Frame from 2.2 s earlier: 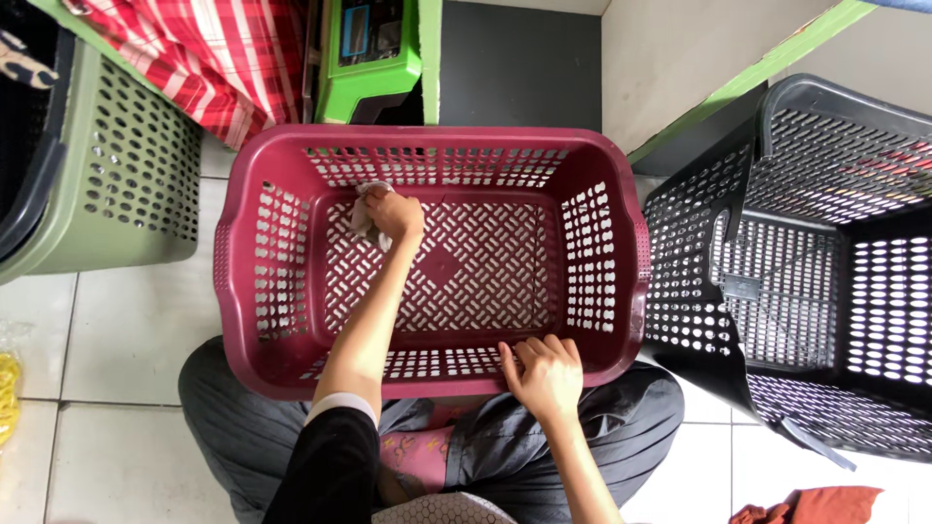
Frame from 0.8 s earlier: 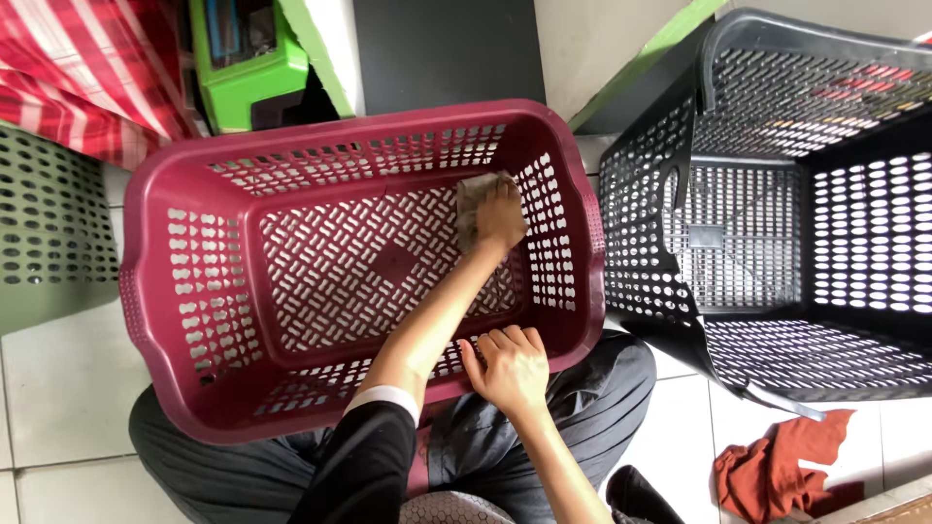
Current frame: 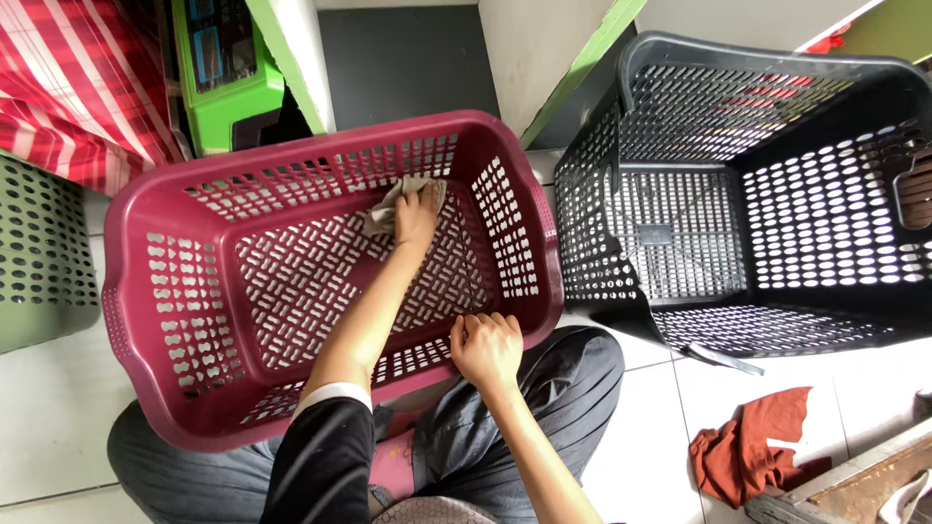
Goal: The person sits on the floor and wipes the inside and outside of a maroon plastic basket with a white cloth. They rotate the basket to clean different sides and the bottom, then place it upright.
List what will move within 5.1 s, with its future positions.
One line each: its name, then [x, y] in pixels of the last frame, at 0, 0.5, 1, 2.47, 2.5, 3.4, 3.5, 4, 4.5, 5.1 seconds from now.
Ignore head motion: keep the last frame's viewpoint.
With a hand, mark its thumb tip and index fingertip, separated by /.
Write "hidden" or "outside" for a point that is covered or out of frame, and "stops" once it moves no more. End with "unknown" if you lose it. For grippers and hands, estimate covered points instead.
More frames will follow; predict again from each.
maroon plastic basket: [349, 277] [359, 267] [361, 279] [377, 290] [377, 291] [379, 306] [378, 303] [381, 281] [375, 278] [385, 262]
white cloth: [400, 202] [444, 210] [474, 278] [320, 347] [324, 354] [370, 434] [312, 426] [260, 393] [252, 401] [345, 373]
left hand: [428, 209]/[436, 179] [463, 223]/[473, 194] [480, 299]/[491, 291] [272, 347]/[320, 321] [270, 347]/[321, 323] [332, 379]/[358, 372] [232, 389]/[255, 370] [238, 379]/[192, 356] [246, 405]/[246, 386] [358, 370]/[352, 379]
right hand: [460, 318]/[467, 336] [459, 314]/[469, 333] [459, 321]/[468, 335] [458, 348]/[471, 361] [457, 349]/[471, 362] [420, 390]/[420, 358] [416, 389]/[425, 360] [413, 371]/[430, 363] [425, 375]/[433, 368] [525, 339]/[523, 347]

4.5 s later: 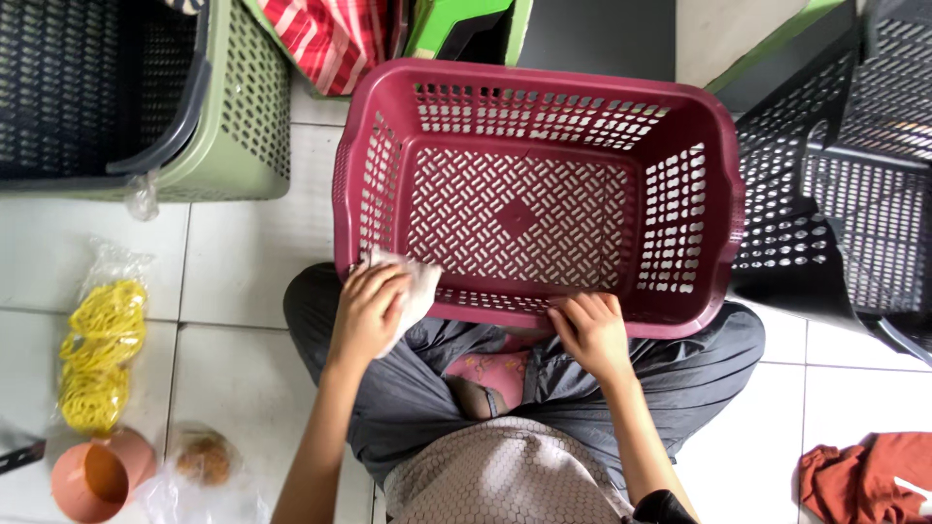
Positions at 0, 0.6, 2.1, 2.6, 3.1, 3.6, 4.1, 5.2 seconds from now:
maroon plastic basket: [524, 210] [529, 201] [535, 238] [537, 234] [537, 230] [541, 225] [539, 229] [532, 229]
white cloth: [408, 293] [480, 291] [554, 281] [567, 279] [560, 194] [341, 136] [346, 123] [658, 93]
left hand: [403, 294]/[405, 278] [494, 292]/[484, 299] [368, 231]/[331, 203] [365, 222]/[333, 224] [376, 153]/[360, 138] [362, 147]/[368, 145] [370, 158]/[362, 149] [368, 157]/[354, 145]
right hand: [555, 309]/[563, 305] [657, 298]/[649, 308] [558, 286]/[561, 236] [571, 295]/[567, 254] [571, 188]/[588, 163] [363, 175]/[328, 146] [384, 145]/[342, 109] [675, 111]/[686, 74]

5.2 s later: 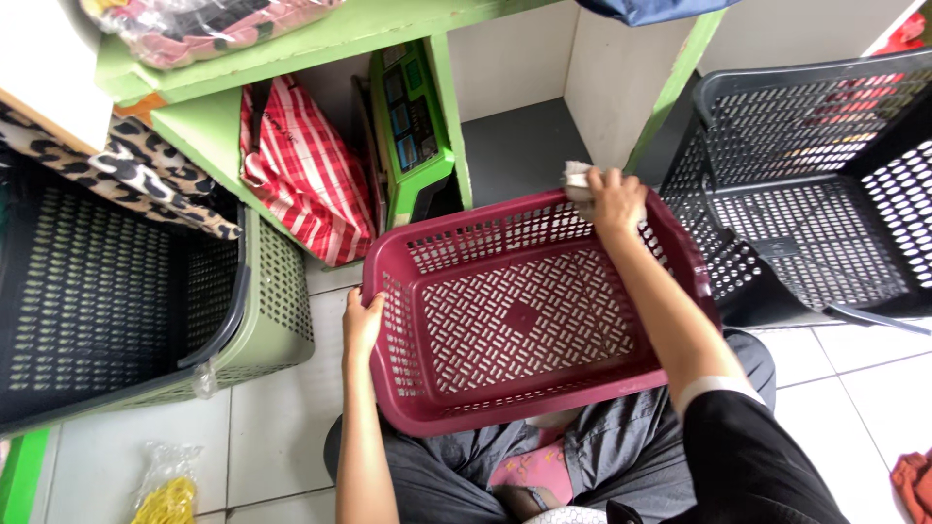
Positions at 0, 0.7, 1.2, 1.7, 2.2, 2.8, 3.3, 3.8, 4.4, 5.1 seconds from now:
white cloth: [581, 186] [534, 186] [386, 240] [381, 273] [381, 244] [557, 193] [630, 190] [659, 219] [689, 311] [583, 332]
left hand: [380, 292]/[367, 288] [378, 294]/[365, 289] [387, 292]/[372, 286] [393, 291]/[390, 290] [389, 297]/[367, 282] [388, 298]/[372, 286] [389, 297]/[371, 285] [388, 294]/[368, 282] [387, 295]/[369, 284] [386, 297]/[370, 290]
right hand: [599, 194]/[594, 169] [539, 204]/[549, 190] [402, 268]/[389, 248] [400, 299]/[379, 285] [404, 265]/[374, 245] [572, 192]/[566, 182] [650, 198]/[651, 173] [676, 225]/[684, 217] [714, 317]/[720, 309] [592, 344]/[599, 327]

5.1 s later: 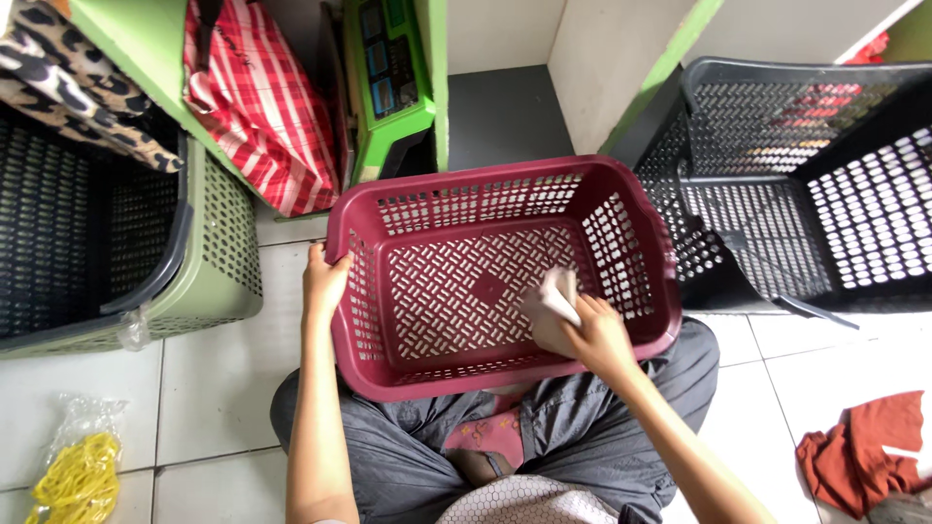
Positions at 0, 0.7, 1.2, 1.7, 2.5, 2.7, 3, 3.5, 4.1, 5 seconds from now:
white cloth: [553, 309] [403, 231] [435, 245] [565, 227] [569, 253] [572, 291] [573, 320] [562, 316] [580, 237] [581, 251]
right hand: [562, 321]/[569, 305] [406, 259]/[381, 235] [437, 261]/[416, 248] [555, 244]/[546, 227] [556, 276]/[559, 249] [559, 297]/[566, 268] [554, 323]/[553, 299] [538, 295]/[543, 284] [552, 239]/[553, 220] [557, 241]/[564, 227]

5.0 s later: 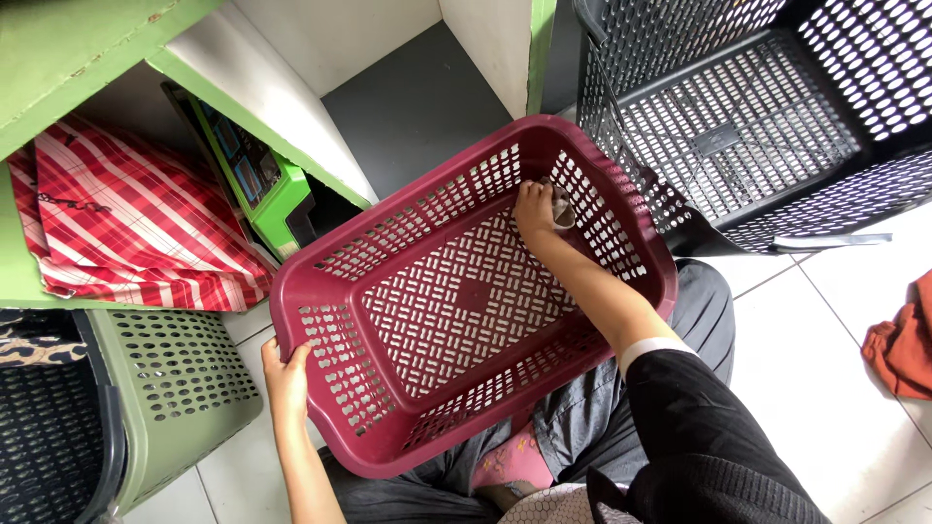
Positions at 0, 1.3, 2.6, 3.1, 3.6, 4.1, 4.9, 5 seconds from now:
maroon plastic basket: [472, 295] [477, 297] [470, 298] [469, 299] [463, 282] [443, 290] [460, 288] [463, 287]
white cloth: [558, 210] [536, 204] [583, 263] [546, 326] [379, 275] [398, 283] [462, 352] [475, 362]
left hand: [305, 342]/[287, 335] [314, 338]/[295, 329] [316, 342]/[297, 329] [315, 336]/[294, 325] [322, 326]/[300, 318] [325, 326]/[305, 317] [305, 311]/[310, 313] [289, 311]/[294, 306]
right hand: [529, 209]/[531, 191] [513, 238]/[494, 205] [552, 283]/[573, 266] [512, 320]/[520, 314] [390, 315]/[351, 288] [398, 322]/[370, 307] [462, 378]/[442, 382] [459, 377]/[438, 381]

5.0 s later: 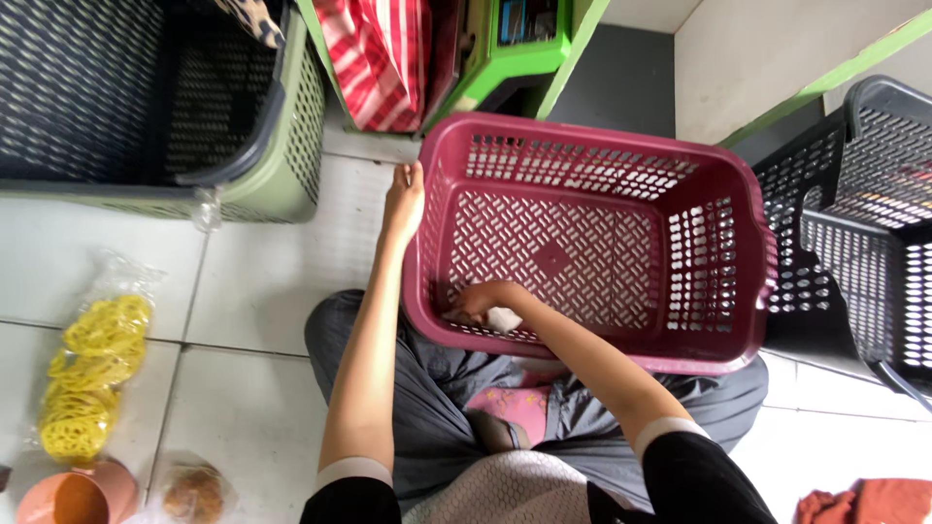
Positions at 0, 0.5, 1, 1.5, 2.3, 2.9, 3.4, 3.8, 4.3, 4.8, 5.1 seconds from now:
maroon plastic basket: [565, 253] [566, 255] [574, 262] [570, 267] [573, 264] [571, 277] [568, 268] [568, 265] [588, 262] [582, 264] [580, 258]
white cloth: [498, 317] [476, 106] [419, 143] [587, 145] [736, 171] [644, 361] [606, 350] [607, 354] [511, 312] [411, 267] [411, 235]
left hand: [417, 161]/[414, 160] [414, 170]/[412, 172] [417, 178]/[410, 174] [411, 177]/[411, 184] [410, 172]/[409, 181] [420, 168]/[415, 170] [404, 171]/[397, 177] [397, 173]/[398, 181] [514, 296]/[506, 260] [411, 248]/[397, 202] [433, 248]/[392, 218]
right hand: [479, 319]/[452, 310] [477, 153]/[475, 110] [403, 176]/[397, 160] [558, 166]/[562, 159] [710, 199]/[725, 164] [631, 345]/[633, 348] [603, 351]/[598, 340] [604, 325]/[588, 323] [547, 284]/[537, 257] [477, 350]/[503, 342] [476, 348]/[502, 339]

